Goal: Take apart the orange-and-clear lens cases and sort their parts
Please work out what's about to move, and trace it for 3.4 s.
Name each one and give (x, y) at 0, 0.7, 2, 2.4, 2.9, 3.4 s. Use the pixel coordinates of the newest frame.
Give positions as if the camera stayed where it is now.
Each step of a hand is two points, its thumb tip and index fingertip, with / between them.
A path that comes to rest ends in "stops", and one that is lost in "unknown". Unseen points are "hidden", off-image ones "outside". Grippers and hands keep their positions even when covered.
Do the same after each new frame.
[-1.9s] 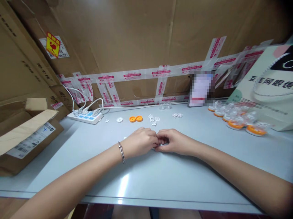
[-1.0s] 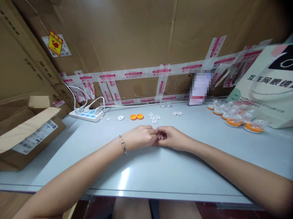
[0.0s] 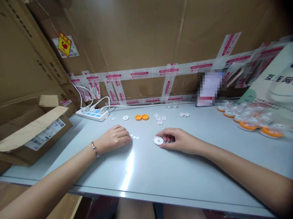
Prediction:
left hand: (129, 139)/(129, 140) (157, 139)/(157, 138) (159, 141)/(154, 145) (157, 137)/(154, 141) (122, 121)/(123, 123) (109, 129)/(109, 131)

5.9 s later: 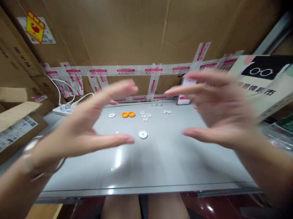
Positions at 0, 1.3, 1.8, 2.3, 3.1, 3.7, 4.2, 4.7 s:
white round plastic disc: (143, 134) (143, 134) (118, 112) (110, 119) stops
small white centre gear: hidden hidden (142, 134) (142, 134) (143, 135) (131, 117) (93, 116) (94, 119)
orange lens case cap: (212, 121) (212, 121) (212, 121) (212, 121) (212, 121) (212, 121) (212, 121) (193, 129)
clear lens case cup: (214, 116) (214, 116) (214, 116) (214, 116) (214, 116) (214, 116) (214, 116) (195, 123)
clear plastic wrapper: hidden hidden hidden hidden hidden hidden (214, 114) (198, 121)
left hand: (130, 135)/(133, 94) (141, 137)/(144, 129) (119, 116)/(120, 113) (111, 121)/(108, 119) (142, 136)/(143, 134) (131, 119)/(132, 121) (93, 116)/(92, 118) (91, 118)/(92, 119)
right hand: (178, 133)/(180, 89) (146, 140)/(144, 129) (146, 138)/(144, 131) (145, 136)/(143, 133) (147, 137)/(144, 133) (190, 102)/(192, 104) (210, 113)/(214, 112) (193, 122)/(194, 122)

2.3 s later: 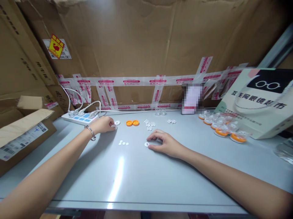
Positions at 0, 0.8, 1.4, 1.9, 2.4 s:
small white centre gear: (147, 144) (148, 145) (136, 126) (99, 123) (100, 125)
orange lens case cap: (222, 133) (222, 133) (222, 133) (222, 133) (199, 141)
clear lens case cup: (223, 128) (223, 128) (223, 128) (223, 128) (201, 135)
clear plastic wrapper: hidden hidden hidden (222, 126) (205, 132)
left hand: (116, 129)/(113, 127) (146, 146)/(147, 144) (136, 128)/(137, 130) (99, 123)/(98, 125) (97, 125)/(98, 126)
right hand: (149, 146)/(147, 142) (151, 148)/(148, 143) (195, 113)/(197, 115) (217, 124)/(222, 123) (199, 134)/(201, 133)

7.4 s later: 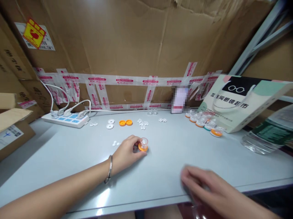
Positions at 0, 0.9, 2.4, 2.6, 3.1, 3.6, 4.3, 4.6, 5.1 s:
orange lens case cap: (143, 148) (142, 145) (143, 147) (144, 147) (142, 146) (142, 144) (142, 141) stops
clear lens case cup: (144, 142) (145, 141) (160, 112) stops
white lens holder stem: (144, 144) (144, 142) (144, 143) (144, 143) (143, 143) (143, 140) (144, 137) (144, 137) (146, 132)
left hand: (145, 153)/(144, 147) (145, 151)/(145, 149) (146, 153)/(146, 150) (146, 153)/(146, 150) (147, 151)/(147, 148) (147, 150)/(146, 142) (146, 145)/(145, 139) (146, 146)/(145, 139) (144, 147)/(145, 138)

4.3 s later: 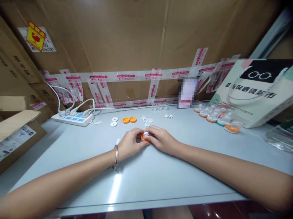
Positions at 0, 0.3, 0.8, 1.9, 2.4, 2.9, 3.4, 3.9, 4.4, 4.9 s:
white lens holder stem: (146, 134) (146, 134) (148, 129) (141, 122) (144, 126) (145, 126) (147, 130) (149, 132) (146, 128) (145, 127)
white lens basket cover: hidden hidden (148, 129) (141, 122) (144, 126) (145, 126) (148, 130) (147, 129) stops
left hand: (149, 143)/(147, 136) (149, 143)/(148, 136) (146, 144)/(148, 135) (143, 126)/(144, 122) (143, 129)/(147, 123) (143, 129)/(146, 126) (145, 133)/(147, 132) (145, 135)/(148, 135) (145, 131)/(147, 127) (146, 132)/(147, 127)
right hand: (146, 137)/(143, 138) (146, 136)/(145, 138) (146, 132)/(147, 131) (142, 125)/(141, 128) (146, 124)/(141, 125) (145, 127)/(140, 127) (146, 131)/(140, 130) (147, 132)/(141, 135) (147, 125)/(142, 129) (145, 129)/(146, 131)

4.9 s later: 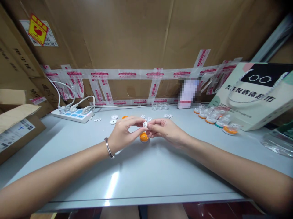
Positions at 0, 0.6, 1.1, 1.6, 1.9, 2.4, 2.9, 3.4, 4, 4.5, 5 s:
white lens holder stem: (145, 125) (138, 116) (135, 113) (143, 120) (144, 121) (144, 125) (144, 122) (143, 119) (140, 116) (141, 118) (154, 113)
white lens basket cover: (147, 125) (155, 113) (151, 120) hidden hidden hidden hidden hidden (150, 122) stops
white lens basket cover: hidden (137, 116) (135, 113) (143, 120) (144, 120) (144, 125) (147, 123) (146, 122) (150, 118) stops
left hand: (146, 130)/(147, 125) (140, 120)/(139, 117) (139, 115)/(139, 113) (144, 121)/(142, 117) (143, 125)/(145, 119) (144, 127)/(147, 123) (144, 125)/(145, 121) (146, 123)/(144, 120) (143, 121)/(141, 118) (143, 123)/(143, 118) (143, 121)/(144, 119)
right hand: (145, 126)/(146, 129) (153, 114)/(156, 113) (149, 120)/(153, 119) (145, 123)/(142, 121) (144, 124)/(144, 122) (144, 122)/(145, 125) (146, 119)/(146, 122) (144, 123)/(148, 123) (150, 118)/(151, 118) (149, 116)/(147, 114) (153, 113)/(157, 114)

